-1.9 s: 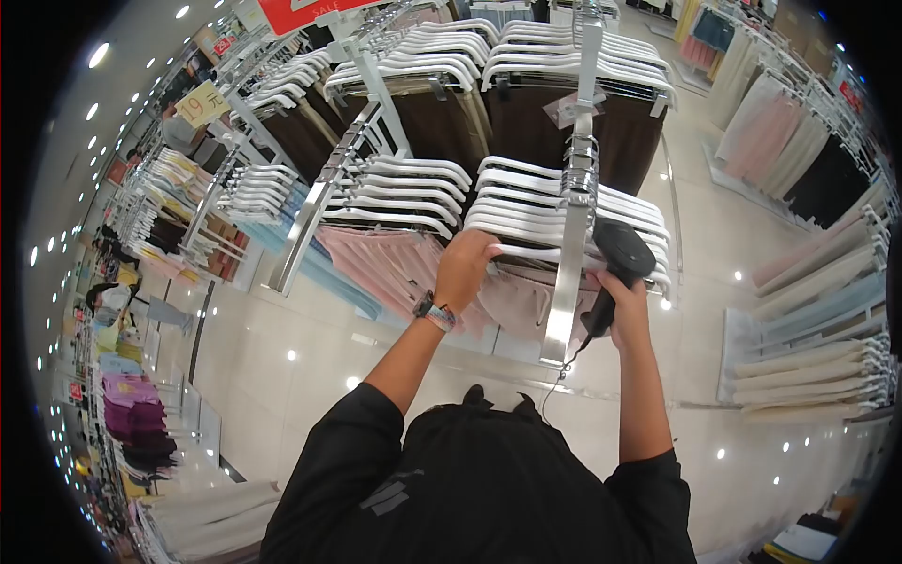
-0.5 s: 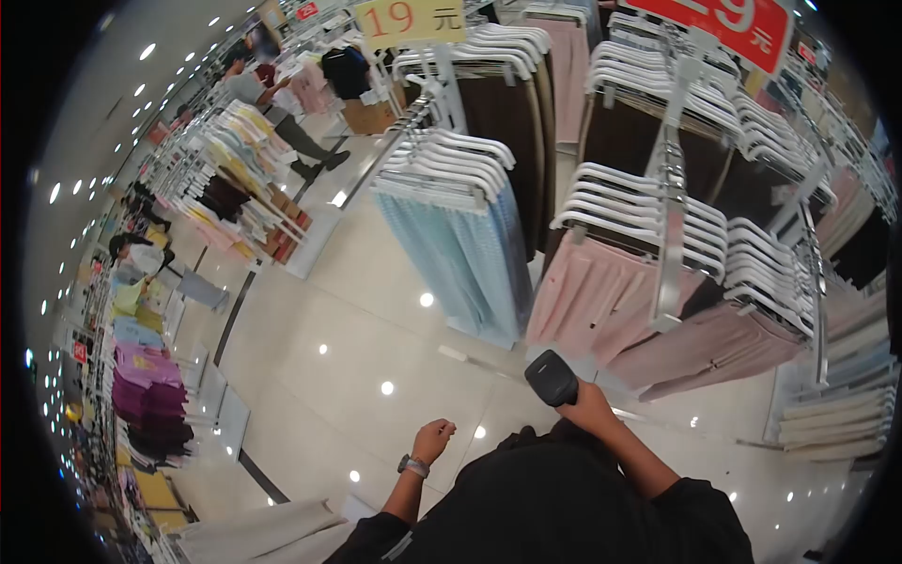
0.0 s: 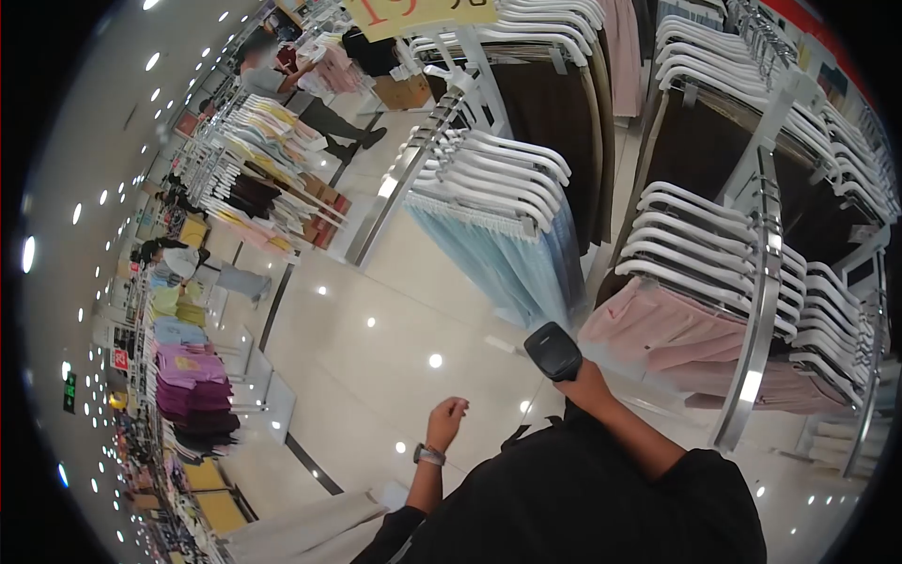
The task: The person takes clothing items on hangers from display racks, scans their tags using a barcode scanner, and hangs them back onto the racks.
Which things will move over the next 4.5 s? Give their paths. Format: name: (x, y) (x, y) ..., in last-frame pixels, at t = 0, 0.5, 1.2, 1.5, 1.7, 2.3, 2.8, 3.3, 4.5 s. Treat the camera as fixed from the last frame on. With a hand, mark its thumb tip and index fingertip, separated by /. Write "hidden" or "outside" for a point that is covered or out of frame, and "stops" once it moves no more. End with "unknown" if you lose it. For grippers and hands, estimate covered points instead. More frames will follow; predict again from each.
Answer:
black barcode scanner: (554, 354) (600, 293) (561, 248) (555, 264) (551, 295) (491, 489) (373, 517) (383, 489) (357, 481)
light aqua trousers on hanger: (500, 268) (500, 268) (502, 263) (500, 273) (507, 283) (499, 354) (481, 376) (450, 377) (443, 393)
left hand: (463, 402)/(465, 404) (392, 223)/(378, 206) (398, 194)/(395, 185) (399, 209)/(395, 201) (404, 221)/(398, 212) (428, 348)/(423, 335) (382, 354)/(423, 321) (333, 324)/(384, 336) (324, 367)/(388, 374)
right hand: (554, 383)/(558, 365) (582, 315)/(591, 298) (535, 253)/(552, 240) (528, 267)/(546, 255) (520, 295)/(544, 280) (459, 474)/(481, 470) (363, 516)/(379, 498) (368, 489)/(371, 488) (337, 477)/(342, 477)

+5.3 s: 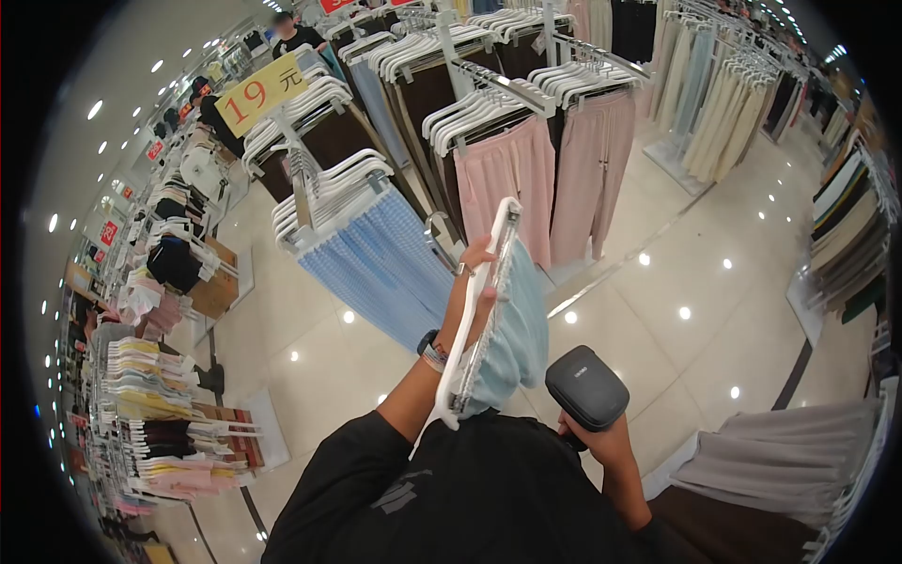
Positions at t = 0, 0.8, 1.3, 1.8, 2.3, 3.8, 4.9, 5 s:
black barcode scanner: (586, 391) (609, 246) (629, 146) (562, 93) (542, 94) (486, 221) (583, 293) (585, 316)
light aqua trousers on hanger: (507, 331) (551, 285) (557, 226) (542, 195) (515, 196) stops
blue checked trousers on hanger: (381, 268) (381, 268) (381, 268) (381, 268) (381, 268) (384, 263) (500, 302) (497, 311)
left hand: (492, 289)/(493, 256) (552, 196)/(543, 191) (527, 158)/(533, 147) (491, 136)/(488, 132) (471, 138)/(466, 137) (303, 226)/(298, 221) (429, 257)/(426, 243) (436, 254)/(432, 244)
right hand: (566, 414)/(568, 407) (581, 257)/(599, 227) (614, 148)/(615, 140) (558, 99)/(551, 96) (538, 102)/(530, 98) (477, 239)/(476, 230) (548, 321)/(556, 274) (550, 345)/(551, 302)

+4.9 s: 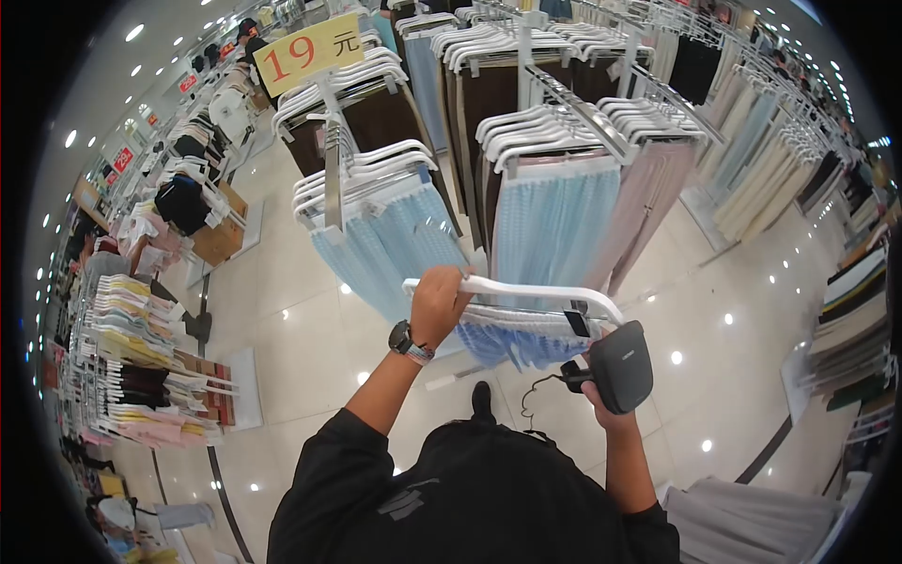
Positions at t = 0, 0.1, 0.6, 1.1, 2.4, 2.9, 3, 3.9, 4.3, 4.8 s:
black barcode scanner: (619, 368) (618, 396) (607, 481) (576, 449) (512, 405) (647, 362) (668, 355) (679, 175) (632, 145) (614, 152)
blue checked trousers on hanger: (519, 336) (516, 348) (516, 390) (461, 396) (440, 339) (515, 322) (543, 310) (610, 258) (574, 240) (547, 236)
left hand: (467, 290)/(467, 275) (476, 289)/(474, 278) (518, 315)/(517, 276) (436, 324)/(469, 299) (415, 280)/(431, 266) (539, 225)/(551, 203) (553, 221)/(564, 205) (591, 200)/(589, 194) (557, 170)/(554, 166) (538, 176)/(534, 172)
right hand: (577, 387)/(598, 343) (576, 416)/(589, 375) (575, 502)/(580, 486) (562, 477)/(564, 468) (489, 433)/(494, 424) (625, 385)/(624, 377) (644, 376)/(641, 362) (669, 178)/(664, 167) (622, 155)/(615, 145) (610, 162)/(599, 153)

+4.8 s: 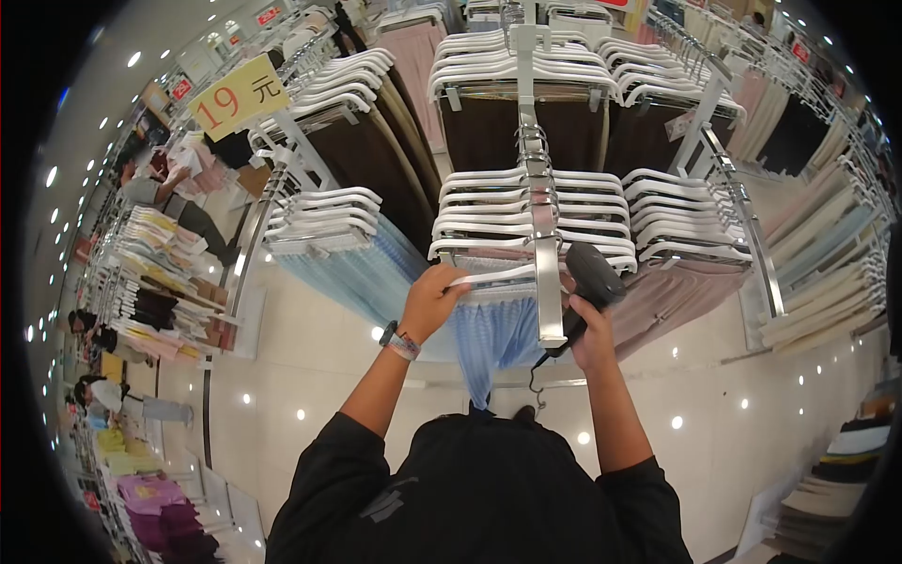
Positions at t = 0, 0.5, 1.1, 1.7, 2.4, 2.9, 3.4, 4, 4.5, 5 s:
black barcode scanner: (592, 281) (635, 352) (520, 369) (419, 373) (421, 448) outside (370, 560) (296, 499) (271, 467) (362, 524)
blue checked trousers on hanger: (500, 327) (521, 309) (515, 317) stops
light aqua trousers on hanger: (352, 279) (352, 279) (352, 279) (358, 283) (377, 325) (424, 433) (391, 472) (358, 431) (353, 405) (395, 419)
left hand: (466, 287)/(466, 278) (464, 266)/(459, 255) (296, 254)/(292, 243) (283, 243)/(280, 236) (301, 287)/(299, 283) (298, 391)/(297, 387) (287, 466)/(294, 454) (270, 400)/(274, 393) (260, 372)/(266, 367) (296, 408)/(302, 402)
right hand: (571, 300)/(572, 272) (617, 364)/(613, 342) (496, 381)/(506, 359) (398, 383)/(403, 372) (397, 445)/(409, 430) (396, 551)/(428, 544) (350, 561)/(368, 556) (287, 508)/(302, 509) (263, 476)/(276, 480) (342, 512)/(348, 506)

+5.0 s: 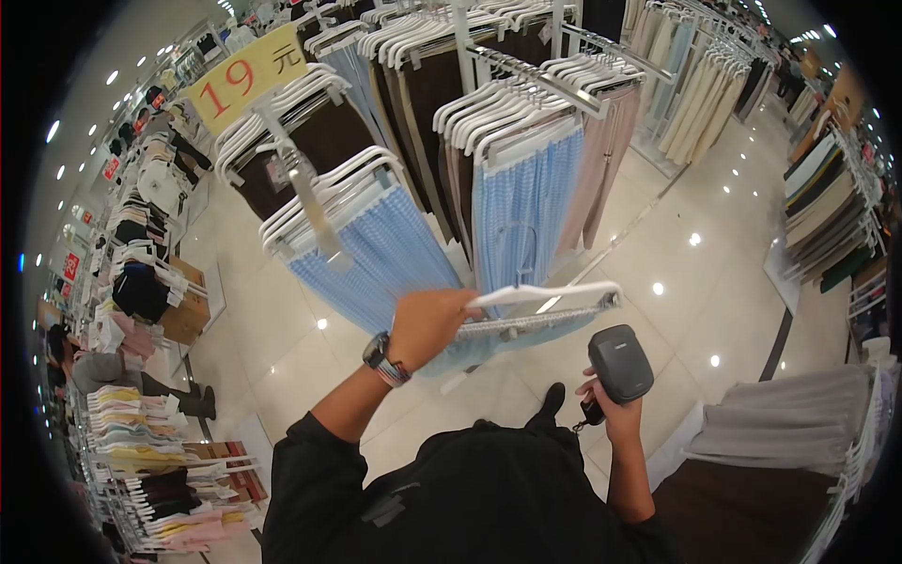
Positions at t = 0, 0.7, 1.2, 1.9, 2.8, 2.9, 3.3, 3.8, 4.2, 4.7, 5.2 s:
black barcode scanner: (619, 365) (702, 226) (675, 157) (588, 105) (611, 131) (611, 147) (546, 210) (519, 241) (534, 251) (619, 259) (646, 339)
light aqua trousers on hanger: (514, 333) (605, 290) (601, 245) (537, 201) stops
blue checked trousers on hanger: (374, 257) (374, 257) (374, 257) (374, 257) (374, 257) (374, 257) (374, 257) (383, 258) (396, 250) (498, 279) (559, 301)
left hand: (475, 313)/(474, 303) (583, 263)/(587, 248) (572, 191)/(567, 191) (502, 151)/(497, 151) (393, 235)/(378, 234) (354, 242)/(337, 240) (288, 249)/(277, 231) (308, 230)/(296, 236) (322, 224)/(313, 224) (415, 261)/(411, 246) (543, 282)/(529, 272)
right hand: (591, 386)/(590, 374) (698, 235)/(678, 217) (668, 159)/(658, 152) (583, 115)/(573, 109) (606, 142)/(595, 133) (604, 162)/(597, 157) (537, 231)/(532, 225) (510, 266)/(507, 256) (523, 276)/(519, 268) (602, 281)/(600, 246) (626, 369)/(626, 344)

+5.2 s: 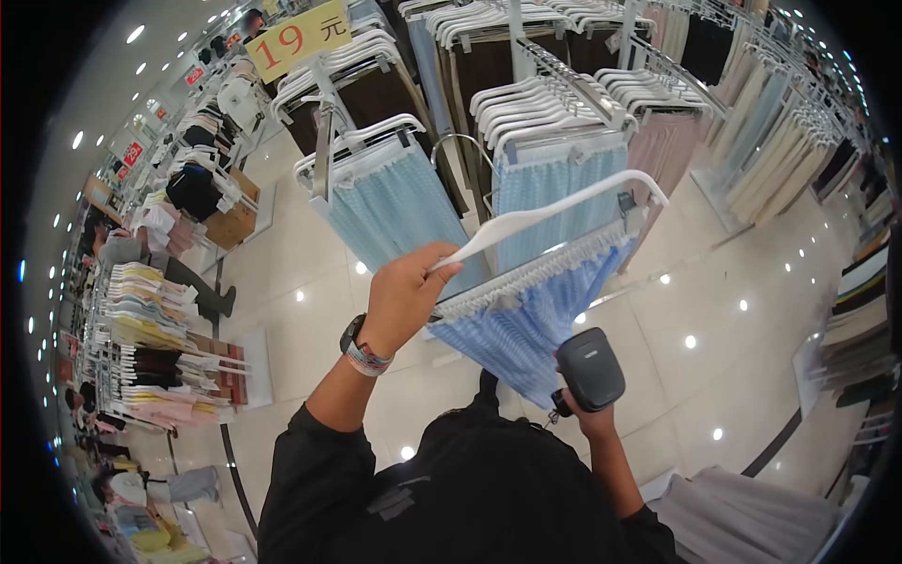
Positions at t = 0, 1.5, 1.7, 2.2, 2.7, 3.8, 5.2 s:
black barcode scanner: (589, 371) (476, 398) (450, 403) (461, 417) (547, 427) (698, 302) (604, 116)
blue checked trousers on hanger: (528, 303) (447, 298) (452, 301) (468, 302) (509, 317) (585, 356) (539, 212)
left hand: (455, 263)/(452, 253) (322, 335)/(358, 284) (330, 338)/(366, 287) (350, 347)/(390, 294) (423, 379)/(459, 312) (571, 314)/(599, 298) (510, 147)/(504, 154)
right hand: (555, 392)/(565, 367) (457, 421)/(459, 416) (433, 429)/(437, 429) (440, 440)/(443, 442) (529, 455)/(530, 455) (679, 315)/(680, 282) (599, 127)/(590, 116)

